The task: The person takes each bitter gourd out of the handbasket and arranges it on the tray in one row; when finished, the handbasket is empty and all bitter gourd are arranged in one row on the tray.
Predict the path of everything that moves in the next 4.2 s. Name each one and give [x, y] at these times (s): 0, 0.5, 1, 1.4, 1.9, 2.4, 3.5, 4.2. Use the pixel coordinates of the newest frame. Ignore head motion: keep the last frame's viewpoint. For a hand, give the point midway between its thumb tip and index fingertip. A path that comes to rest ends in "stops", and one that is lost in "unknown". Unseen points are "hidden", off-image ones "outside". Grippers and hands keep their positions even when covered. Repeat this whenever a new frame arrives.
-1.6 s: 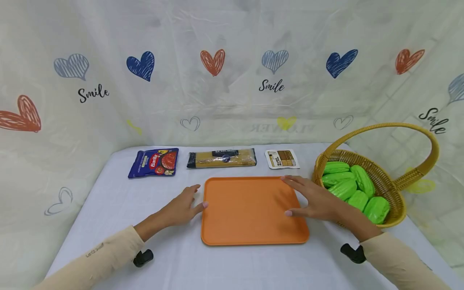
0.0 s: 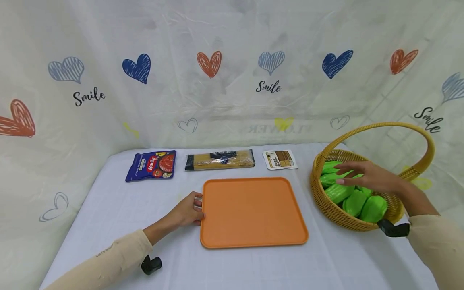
green bitter gourd: [339, 193] [339, 193] [339, 193] [339, 189] [340, 189] [343, 188] [343, 185] [310, 182]
right hand: [344, 175] [348, 176] [349, 185] [348, 183] [348, 185] [354, 183] [355, 181] [321, 182]

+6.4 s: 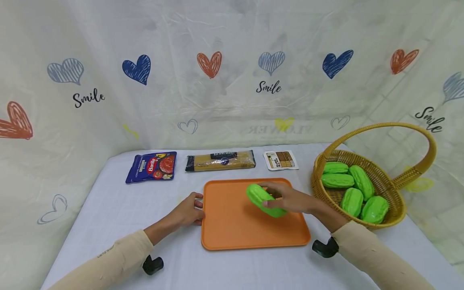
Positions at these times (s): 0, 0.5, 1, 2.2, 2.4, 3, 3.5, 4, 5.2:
green bitter gourd: [264, 201] [258, 205] [248, 202] [223, 199] [219, 197] [213, 195] [216, 196] [218, 196] [220, 195]
right hand: [265, 196] [257, 194] [249, 190] [226, 187] [223, 185] [219, 184] [221, 183] [223, 185] [259, 178]

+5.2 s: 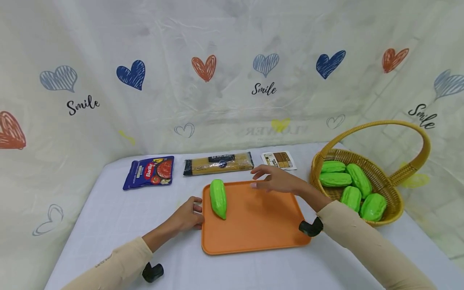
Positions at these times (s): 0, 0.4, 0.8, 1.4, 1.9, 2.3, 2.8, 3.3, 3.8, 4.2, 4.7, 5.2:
right hand: [257, 180] [276, 180] [303, 182] [344, 179] [352, 178] [354, 184] [351, 184] [350, 191] [349, 192] [347, 192] [346, 185] [346, 177]

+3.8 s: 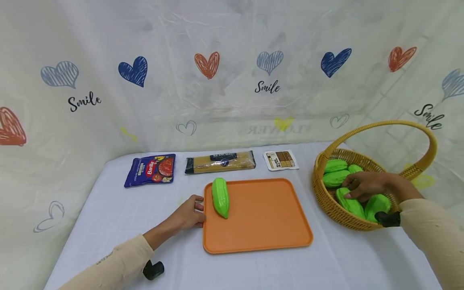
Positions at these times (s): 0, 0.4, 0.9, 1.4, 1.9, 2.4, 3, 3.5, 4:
green bitter gourd: [350, 204] [350, 203] [351, 199] [349, 195] [349, 193] [342, 195] [323, 202] [308, 203] [302, 204]
right hand: [352, 193] [351, 192] [349, 185] [350, 177] [352, 175] [342, 177] [323, 185] [309, 188] [303, 188]

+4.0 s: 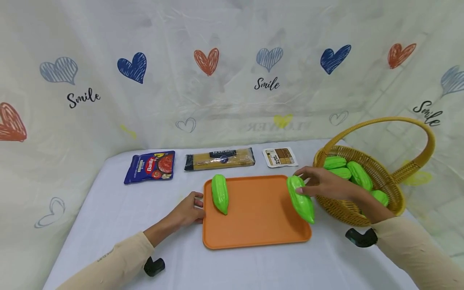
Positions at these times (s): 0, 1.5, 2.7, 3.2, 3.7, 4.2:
green bitter gourd: [301, 199] [266, 198] [245, 193] [237, 193] [234, 193] [231, 193]
right hand: [302, 185] [269, 183] [248, 179] [244, 182] [241, 182] [238, 182]

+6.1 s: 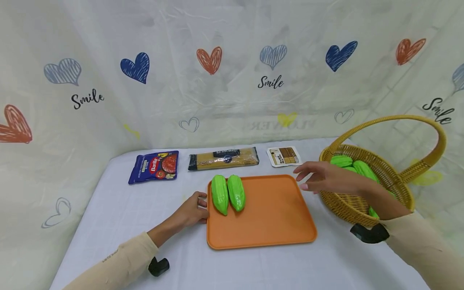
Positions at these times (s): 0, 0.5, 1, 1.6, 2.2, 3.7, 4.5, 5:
green bitter gourd: [365, 172] [365, 172] [365, 172] [365, 172] [372, 181] [371, 179] [374, 176] [371, 174]
right hand: [305, 182] [336, 179] [357, 166] [363, 163] [361, 166] [370, 171] [374, 164] [368, 161]

